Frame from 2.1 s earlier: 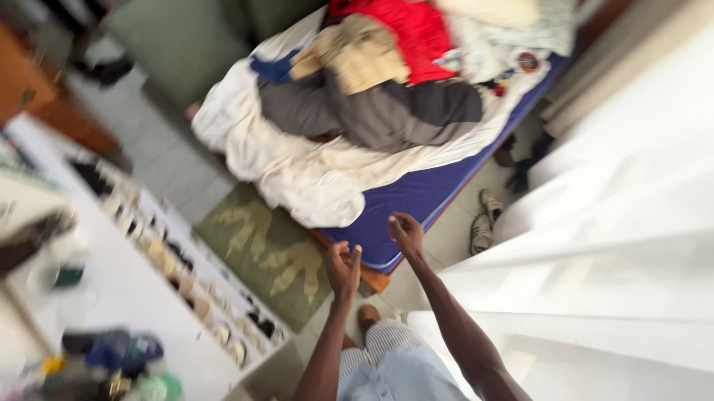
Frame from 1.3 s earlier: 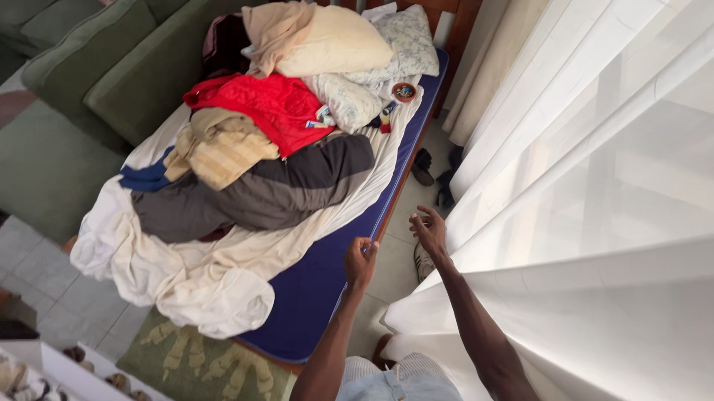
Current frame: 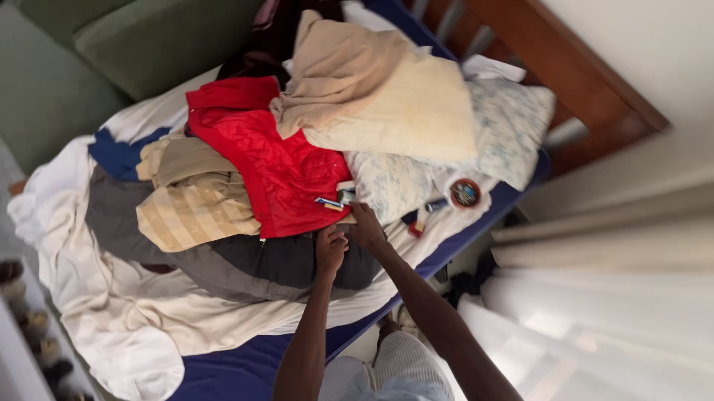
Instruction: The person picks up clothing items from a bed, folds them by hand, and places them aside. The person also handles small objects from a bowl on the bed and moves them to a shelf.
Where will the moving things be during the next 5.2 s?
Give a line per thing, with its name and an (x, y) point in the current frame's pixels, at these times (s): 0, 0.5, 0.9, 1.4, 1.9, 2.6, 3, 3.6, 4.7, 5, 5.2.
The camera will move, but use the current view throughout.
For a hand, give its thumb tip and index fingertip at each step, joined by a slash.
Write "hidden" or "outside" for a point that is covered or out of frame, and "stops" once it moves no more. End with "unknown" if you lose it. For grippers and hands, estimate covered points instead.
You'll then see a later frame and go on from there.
white oval container with blue and yellow label: (347, 197) (340, 199) (335, 200) (294, 244) outside outside outside outside outside stops
small white bottle: (346, 186) (343, 195) (341, 203) (311, 246) outside outside outside outside outside outside outside
small flat blue pack: (328, 202) (327, 203) (325, 202) (275, 252) outside outside outside outside outside outside outside
left hand: (345, 234)/(336, 222) (335, 198)/(336, 204) (329, 208)/(333, 208) (286, 258)/(285, 256) outside outside outside outside outside outside outside
right hand: (346, 227)/(352, 202) (341, 199)/(338, 188) (335, 211)/(331, 201) (302, 243)/(290, 246) outside outside outside outside outside outside outside

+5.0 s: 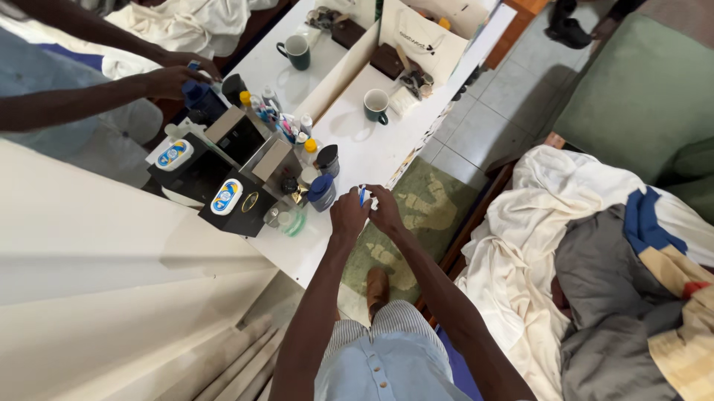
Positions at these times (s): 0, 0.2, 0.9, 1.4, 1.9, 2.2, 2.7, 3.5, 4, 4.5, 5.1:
small white bottle: (371, 200) (354, 184) (345, 179) stops
small flat blue pack: (361, 197) (352, 201) (327, 227) (319, 221) (314, 217) (314, 217) (314, 217) hidden hidden hidden hidden
small cream tube: hidden hidden hidden (317, 243) (310, 247) (331, 239) (329, 221) hidden hidden hidden hidden
left hand: (370, 200)/(356, 192) (362, 201)/(352, 203) (336, 221)/(328, 222) (325, 241)/(313, 232) (316, 243)/(309, 240) (330, 236)/(321, 229) (329, 235)/(326, 228) (416, 286)/(416, 279) outside outside outside
right hand: (365, 206)/(362, 184) (355, 195)/(353, 175) (337, 237)/(334, 216) (320, 227)/(318, 217) (327, 228)/(324, 217) (332, 240)/(326, 229) (329, 222)/(330, 213) (425, 278)/(430, 277) outside outside outside

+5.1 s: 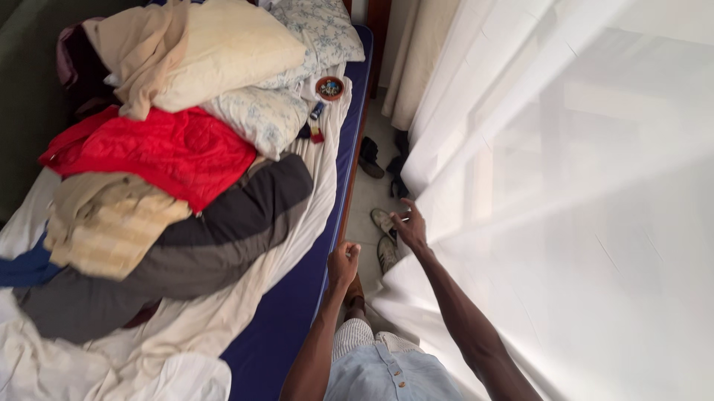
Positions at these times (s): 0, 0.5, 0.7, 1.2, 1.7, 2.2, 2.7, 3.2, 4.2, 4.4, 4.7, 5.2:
small dark blue bottle: (318, 109) (318, 109) (318, 109) (319, 110) (320, 133) (250, 216) outside outside outside outside outside outside
red perfume bottle with gold cap: (317, 135) (317, 135) (317, 135) (326, 131) (335, 128) (250, 174) outside outside outside outside outside outside
left hand: (358, 245)/(355, 248) (337, 171)/(332, 170) (329, 143)/(323, 138) (321, 120)/(318, 114) (325, 138)/(320, 137) (262, 206)/(252, 206) outside outside outside outside outside outside
right hand: (390, 213)/(402, 198) (342, 160)/(351, 145) (328, 147)/(334, 129) (318, 151)/(316, 142) (335, 133)/(331, 122) (253, 179)/(244, 172) outside outside outside outside outside outside

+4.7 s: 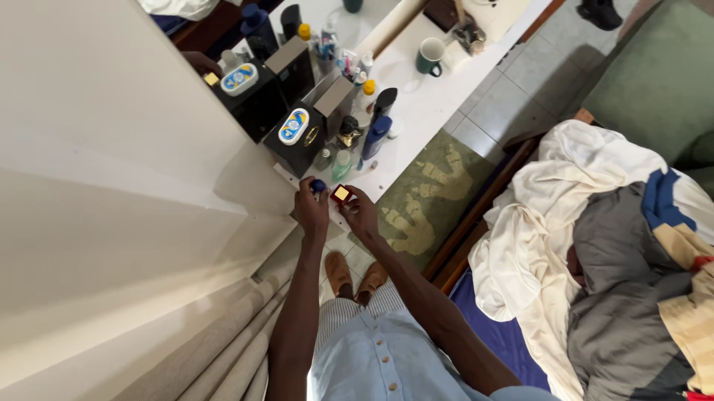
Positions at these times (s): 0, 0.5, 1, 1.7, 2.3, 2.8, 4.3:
red perfume bottle with gold cap: (341, 196) (329, 188) (326, 180) stops
left hand: (327, 189)/(312, 179) (311, 192)/(305, 180) (366, 231)/(359, 231) outside/(494, 396) outside outside outside
right hand: (338, 209)/(347, 187) (326, 200)/(340, 183) (372, 225)/(375, 225) outside outside outside outside

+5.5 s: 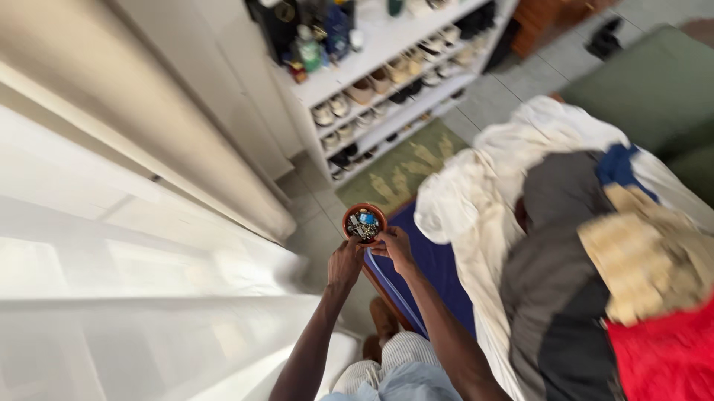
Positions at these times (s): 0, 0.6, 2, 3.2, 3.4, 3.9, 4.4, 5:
red perfume bottle with gold cap: (298, 72) (298, 72) (292, 58) (292, 55) hidden hidden hidden hidden
brown bowl of trinkets: (364, 224) (318, 138) (322, 86) (320, 80) stops
left hand: (364, 250)/(359, 241) (314, 170)/(313, 149) (296, 71)/(290, 60) (334, 183)/(346, 172) (347, 213)/(360, 204) (385, 315)/(394, 309) (438, 382)/(446, 376) (549, 381)/(555, 373)
right hand: (379, 234)/(381, 232) (332, 152)/(337, 151) (330, 96)/(338, 98) (370, 227)/(373, 232) (378, 265)/(380, 268) (422, 376)/(424, 375) outside outside

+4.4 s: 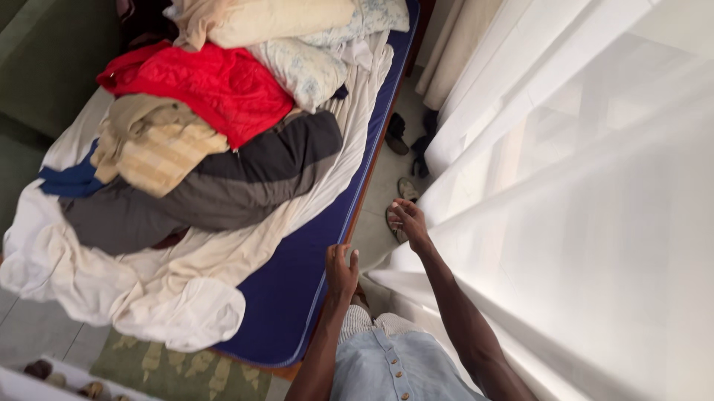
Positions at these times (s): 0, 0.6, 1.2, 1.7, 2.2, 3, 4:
khaki trousers: (147, 114) (147, 114) (140, 125) (213, 131) (211, 226) (221, 222) (249, 213)
left hand: (356, 250)/(348, 245) (302, 177)/(294, 175) (178, 110)/(160, 144) (234, 159)/(240, 162) (248, 293)/(234, 283) (189, 211)/(178, 207) (243, 225)/(207, 224)
right hand: (394, 204)/(394, 201) (316, 154)/(317, 152) (258, 118)/(256, 123) (238, 123)/(235, 146) (207, 200)/(193, 214) (210, 197)/(195, 196) (244, 156)/(243, 163)

